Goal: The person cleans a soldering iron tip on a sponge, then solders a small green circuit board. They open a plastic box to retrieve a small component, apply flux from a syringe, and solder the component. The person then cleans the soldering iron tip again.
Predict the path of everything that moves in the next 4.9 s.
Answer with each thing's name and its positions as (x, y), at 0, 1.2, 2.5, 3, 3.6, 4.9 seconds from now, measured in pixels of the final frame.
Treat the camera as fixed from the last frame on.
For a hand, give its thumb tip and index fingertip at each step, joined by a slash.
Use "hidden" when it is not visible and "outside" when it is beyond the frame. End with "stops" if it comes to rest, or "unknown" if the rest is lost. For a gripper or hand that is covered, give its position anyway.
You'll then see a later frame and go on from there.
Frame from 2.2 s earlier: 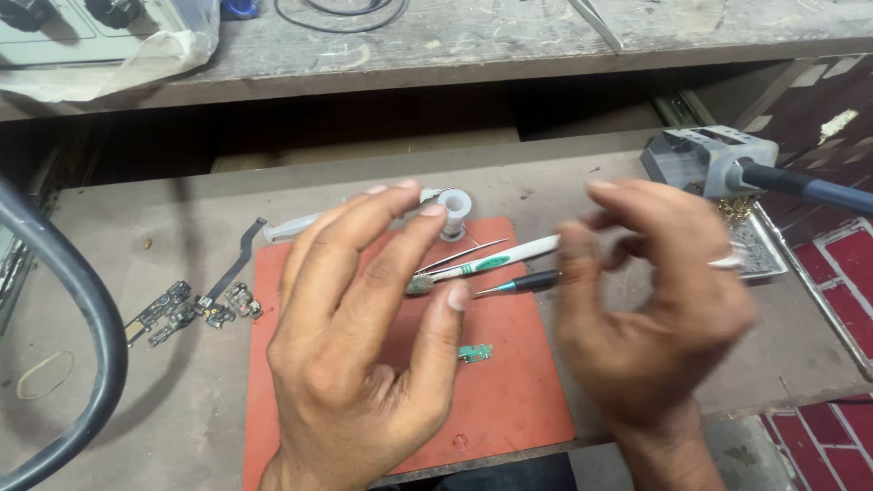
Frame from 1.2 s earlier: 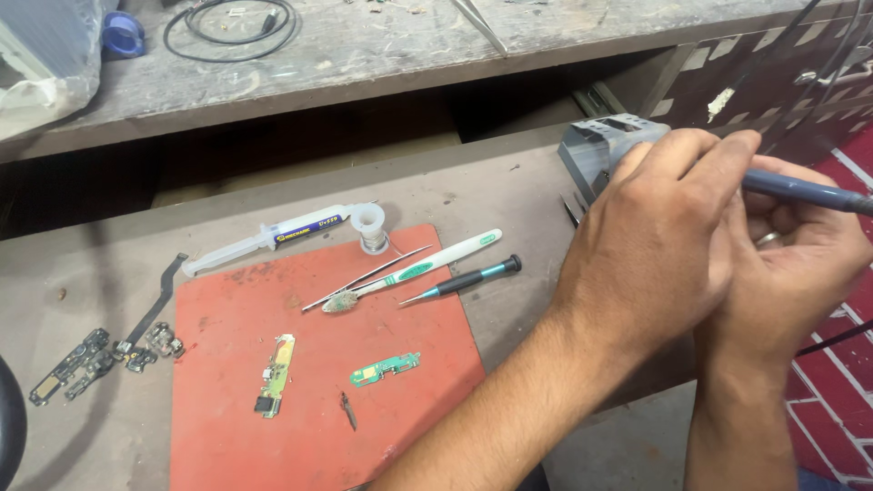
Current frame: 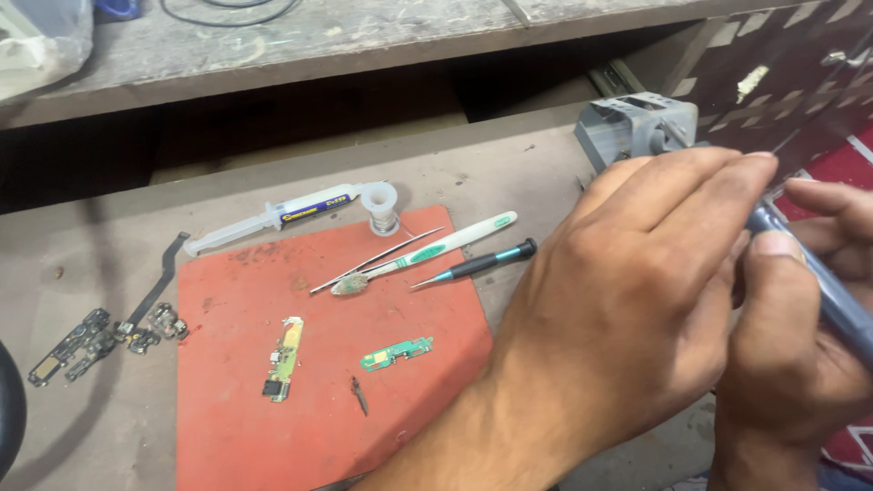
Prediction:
blue soldering iron with black grip: (767, 225) (566, 280) (794, 241) (770, 226) (777, 233) (728, 219)
left hand: (712, 252)/(744, 181) (348, 277)/(333, 202) (699, 213)/(712, 163) (649, 268)/(654, 238) (626, 189)/(647, 158) (600, 167)/(628, 109)
right hand: (774, 264)/(779, 226) (601, 258)/(588, 254) (752, 215)/(767, 208) (713, 206)/(728, 185) (716, 204)/(728, 185) (674, 197)/(686, 177)

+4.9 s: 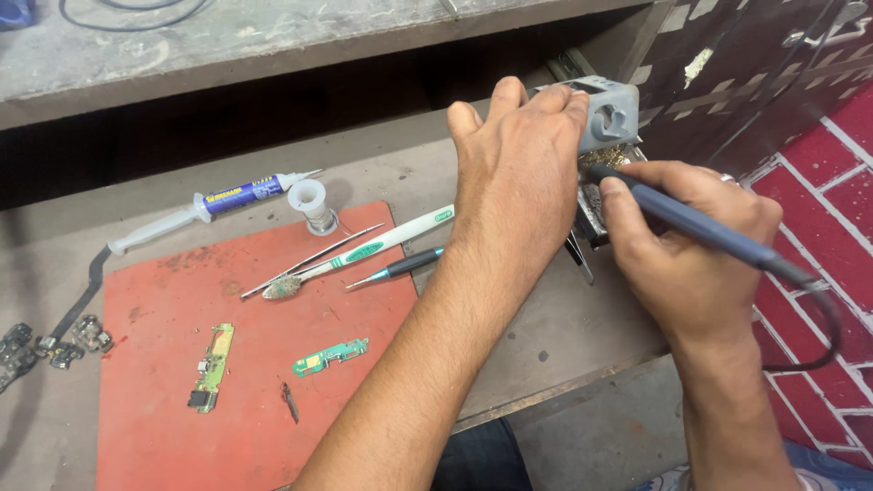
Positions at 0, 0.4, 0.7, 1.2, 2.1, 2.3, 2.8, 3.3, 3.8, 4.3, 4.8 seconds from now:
blue soldering iron with black grip: (652, 202) (666, 195) (658, 200) (656, 198) (659, 207) (670, 202) (656, 197) (668, 193) (657, 206) (721, 219) (575, 228)
left hand: (550, 158)/(572, 99) (548, 156)/(571, 100) (552, 157)/(573, 98) (553, 156)/(573, 96) (542, 163)/(570, 103) (540, 157)/(572, 95) (544, 161)/(573, 94) (542, 162)/(572, 93) (543, 163)/(568, 93) (542, 160)/(570, 85) (356, 192)/(361, 128)
right hand: (619, 183)/(629, 164) (627, 177)/(634, 158) (622, 176)/(629, 160) (623, 179)/(631, 156) (628, 193)/(635, 172) (634, 178)/(644, 166) (624, 178)/(633, 157) (637, 176)/(646, 154) (625, 183)/(633, 161) (679, 180)/(687, 174) (530, 190)/(537, 149)

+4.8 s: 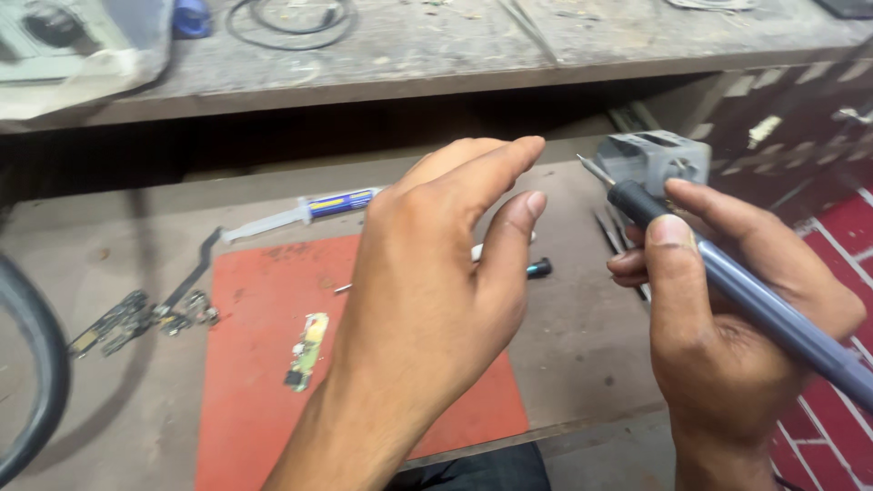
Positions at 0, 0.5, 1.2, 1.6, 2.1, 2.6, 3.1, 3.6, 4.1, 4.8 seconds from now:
blue soldering iron with black grip: (707, 256) (539, 298) (538, 372) (561, 376) (566, 395) (584, 385) (573, 389) (564, 399) stops
left hand: (529, 199)/(537, 148) (354, 249)/(368, 193) (411, 312)/(421, 281) (410, 353)/(417, 336) (407, 363)/(411, 355) (403, 365)/(400, 360) stops
right hand: (667, 218)/(674, 184) (505, 266)/(506, 233) (504, 348)/(489, 303) (499, 349)/(501, 326) (499, 381)/(498, 347) (517, 376)/(515, 348) (508, 381)/(511, 350) (492, 389)/(499, 361) stops

